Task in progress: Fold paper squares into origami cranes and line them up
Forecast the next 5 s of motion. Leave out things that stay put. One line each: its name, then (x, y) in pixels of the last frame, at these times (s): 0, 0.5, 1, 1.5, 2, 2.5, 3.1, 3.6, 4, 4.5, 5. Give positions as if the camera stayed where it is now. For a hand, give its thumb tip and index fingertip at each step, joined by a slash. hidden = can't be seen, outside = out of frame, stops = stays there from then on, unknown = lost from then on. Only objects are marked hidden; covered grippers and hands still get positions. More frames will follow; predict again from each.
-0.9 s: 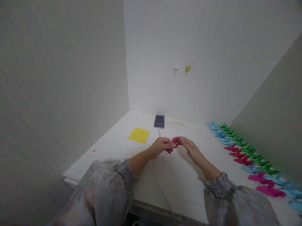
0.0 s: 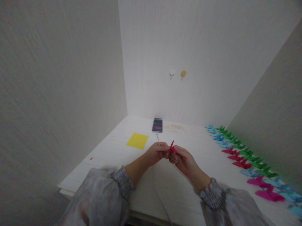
left hand: (169, 148)/(168, 151) (168, 146)/(167, 151) (168, 145)/(169, 150) (167, 145)/(167, 150) (168, 146)/(166, 151) (167, 144)/(170, 142) (169, 146)/(169, 146) (171, 145)/(172, 148) (170, 144)/(170, 149) (168, 143)/(169, 147) (171, 147)/(172, 148)
right hand: (174, 147)/(176, 155) (175, 147)/(176, 154) (175, 145)/(176, 151) (177, 144)/(180, 153) (179, 144)/(182, 152) (174, 147)/(175, 154) (175, 150)/(171, 142) (173, 150)/(171, 151) (173, 150)/(172, 155) (174, 149)/(174, 155) (173, 149)/(171, 150)

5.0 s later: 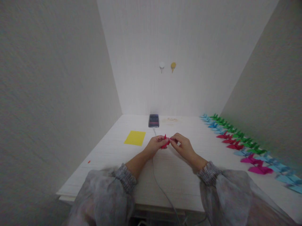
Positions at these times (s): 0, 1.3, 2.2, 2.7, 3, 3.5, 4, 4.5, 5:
red origami crane: (166, 143) (168, 142) (170, 140) (170, 139) (171, 138) (177, 136) (237, 154) (293, 189) (277, 183)
left hand: (169, 140)/(169, 141) (170, 147)/(169, 141) (170, 145)/(167, 145) (171, 146)/(168, 144) (171, 147)/(168, 145) (166, 138)/(167, 142) (171, 144)/(170, 152) (175, 148)/(172, 154) (175, 148)/(172, 154)
right hand: (170, 141)/(169, 142) (172, 140)/(171, 143) (173, 138)/(175, 141) (174, 137)/(175, 141) (175, 137)/(176, 140) (183, 134)/(182, 138) (255, 159)/(249, 160) outside (300, 190)/(289, 187)

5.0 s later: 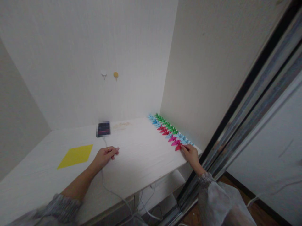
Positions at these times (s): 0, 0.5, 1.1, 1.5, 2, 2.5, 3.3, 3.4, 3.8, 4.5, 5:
yellow paper square: (76, 156) (76, 156) (76, 156) (76, 156) (76, 155) (84, 155) (111, 145) (112, 145) (117, 148) (116, 149) (115, 146)
left hand: (118, 149)/(118, 155) (119, 149)/(118, 155) (119, 150)/(118, 156) (120, 150)/(118, 155) (97, 150)/(82, 146) (91, 152)/(91, 152) (103, 143)/(109, 140) (104, 144)/(110, 141) (109, 147)/(113, 144) (102, 141)/(114, 141) (107, 144)/(114, 142)
right hand: (182, 146)/(181, 146) (181, 147)/(180, 146) (181, 146)/(181, 145) (182, 144)/(181, 144) (128, 137)/(127, 139) (108, 149)/(108, 152) (112, 144)/(110, 144) (113, 144)/(111, 143) (119, 144)/(117, 142) (121, 146)/(113, 147) (117, 147)/(114, 146)

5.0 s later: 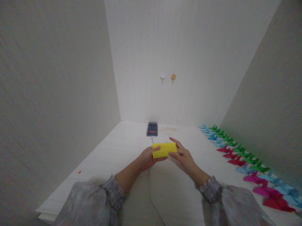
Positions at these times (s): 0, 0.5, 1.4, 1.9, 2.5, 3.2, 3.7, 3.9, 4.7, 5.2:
yellow paper square: (164, 150) (164, 149) (166, 156) (166, 156) (168, 160) (168, 156) (170, 153) (171, 152) (168, 151) (166, 149)
left hand: (160, 146)/(166, 145) (163, 151)/(166, 146) (164, 151)/(163, 153) (164, 151)/(163, 152) (165, 151)/(162, 154) (166, 149)/(164, 153) (168, 153)/(167, 153) (169, 156)/(166, 155) (165, 150)/(165, 151) (162, 147)/(161, 146)
right hand: (170, 153)/(166, 150) (171, 149)/(169, 146) (169, 151)/(168, 153) (169, 151)/(168, 154) (169, 149)/(168, 152) (171, 145)/(171, 149) (174, 144)/(174, 148) (176, 143)/(176, 147) (173, 144)/(172, 145) (169, 149)/(167, 148)

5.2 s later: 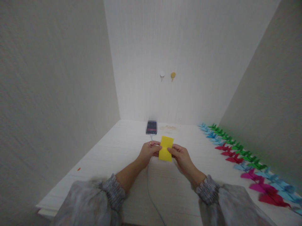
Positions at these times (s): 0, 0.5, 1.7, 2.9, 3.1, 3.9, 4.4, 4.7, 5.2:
yellow paper square: (166, 149) (167, 147) (163, 144) (164, 144) (167, 148) (170, 155) (167, 151) (167, 147) (167, 150)
left hand: (162, 147)/(161, 145) (162, 144)/(164, 146) (162, 145)/(161, 147) (163, 146)/(161, 148) (165, 150)/(163, 151) (167, 153)/(165, 155) (165, 150)/(163, 152) (163, 147)/(163, 149) (162, 147)/(162, 146)
right hand: (169, 149)/(166, 148) (171, 147)/(168, 144) (166, 150)/(166, 155) (166, 151)/(166, 155) (167, 148)/(165, 147) (166, 151)/(167, 150) (181, 139)/(179, 140) (167, 149)/(164, 148) (168, 150)/(165, 147)

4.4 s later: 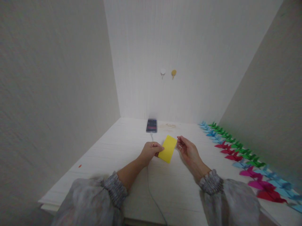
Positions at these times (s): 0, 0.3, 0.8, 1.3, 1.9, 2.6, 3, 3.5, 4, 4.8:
yellow paper square: (168, 149) (168, 145) (167, 148) (167, 151) (168, 153) (168, 149) (169, 150) (169, 151) (170, 151) (165, 156)
right hand: (181, 137)/(179, 138) (167, 147)/(164, 146) (168, 148)/(165, 145) (170, 149)/(165, 144) (169, 145)/(167, 147) (170, 145)/(168, 146) (170, 145)/(168, 147) (170, 145)/(168, 148) (172, 143)/(170, 146) (166, 148)/(165, 152)

